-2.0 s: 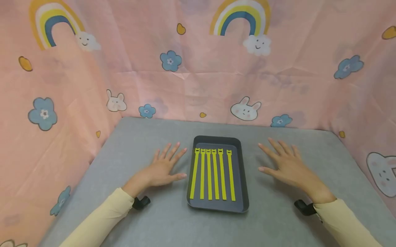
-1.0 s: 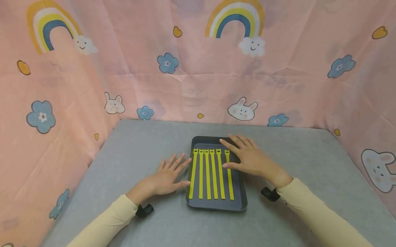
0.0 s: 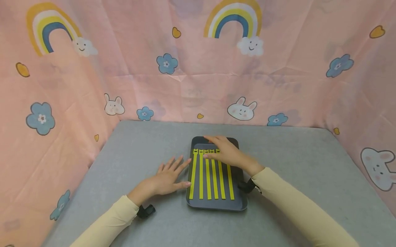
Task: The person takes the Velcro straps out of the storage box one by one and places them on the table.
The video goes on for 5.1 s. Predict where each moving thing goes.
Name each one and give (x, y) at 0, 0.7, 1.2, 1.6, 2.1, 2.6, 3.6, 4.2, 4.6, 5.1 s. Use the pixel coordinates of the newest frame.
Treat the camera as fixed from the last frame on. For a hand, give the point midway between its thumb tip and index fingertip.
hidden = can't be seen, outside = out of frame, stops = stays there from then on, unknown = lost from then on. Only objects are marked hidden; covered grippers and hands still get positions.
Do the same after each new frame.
right hand: (209, 146) (204, 147) (202, 149) (200, 150) (200, 150) (200, 151) (199, 151) (199, 150) (198, 148) (199, 143)

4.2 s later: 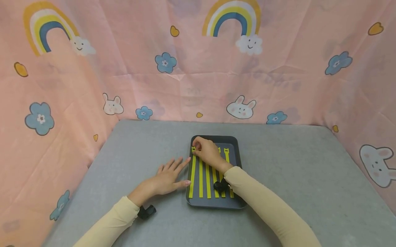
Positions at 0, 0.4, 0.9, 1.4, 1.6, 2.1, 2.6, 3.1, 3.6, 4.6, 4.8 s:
yellow Velcro strap: (193, 172) (193, 171) (194, 167) (198, 159) (200, 153) (212, 144) (236, 141) (256, 154) (259, 169) (252, 177) (251, 177)
right hand: (198, 149) (197, 147) (198, 142) (202, 134) (205, 130) (221, 119) (247, 116) (264, 127) (263, 142) (253, 149) (252, 150)

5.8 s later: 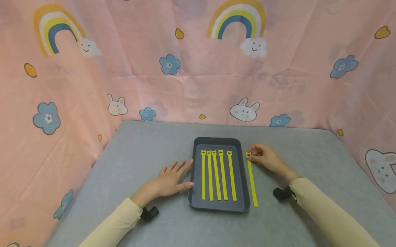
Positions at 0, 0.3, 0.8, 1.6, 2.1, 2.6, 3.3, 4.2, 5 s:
right hand: (253, 154) (252, 155) (252, 156) (250, 141) (231, 137) (215, 142) (209, 149) (208, 151) (208, 152)

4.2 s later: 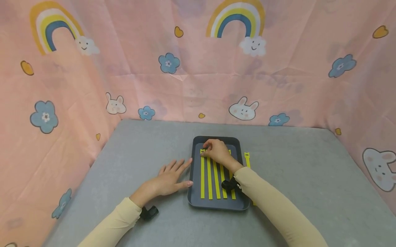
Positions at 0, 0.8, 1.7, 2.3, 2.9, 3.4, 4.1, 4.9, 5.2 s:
yellow Velcro strap: (203, 174) (203, 174) (203, 174) (203, 174) (203, 169) (203, 162) (204, 151) (223, 143) (239, 144)
right hand: (207, 150) (207, 151) (206, 151) (206, 149) (205, 143) (207, 135) (211, 129) (234, 118) (251, 118)

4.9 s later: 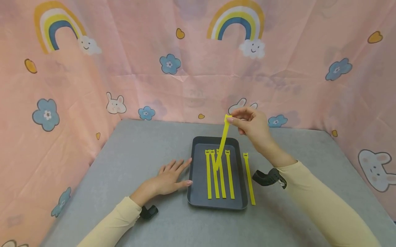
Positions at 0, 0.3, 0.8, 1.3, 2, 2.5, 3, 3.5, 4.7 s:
yellow Velcro strap: (223, 143) (239, 144) (261, 155) (273, 170) (268, 172) (273, 170) (269, 177) (260, 179) (257, 177)
right hand: (234, 118) (251, 119) (269, 130) (278, 143) (271, 147) (277, 144) (271, 149) (259, 150) (257, 153)

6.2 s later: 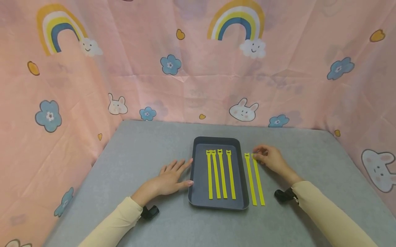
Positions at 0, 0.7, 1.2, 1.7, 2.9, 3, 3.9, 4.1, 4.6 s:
right hand: (259, 152) (246, 133) (227, 133) (217, 140) (213, 151) stops

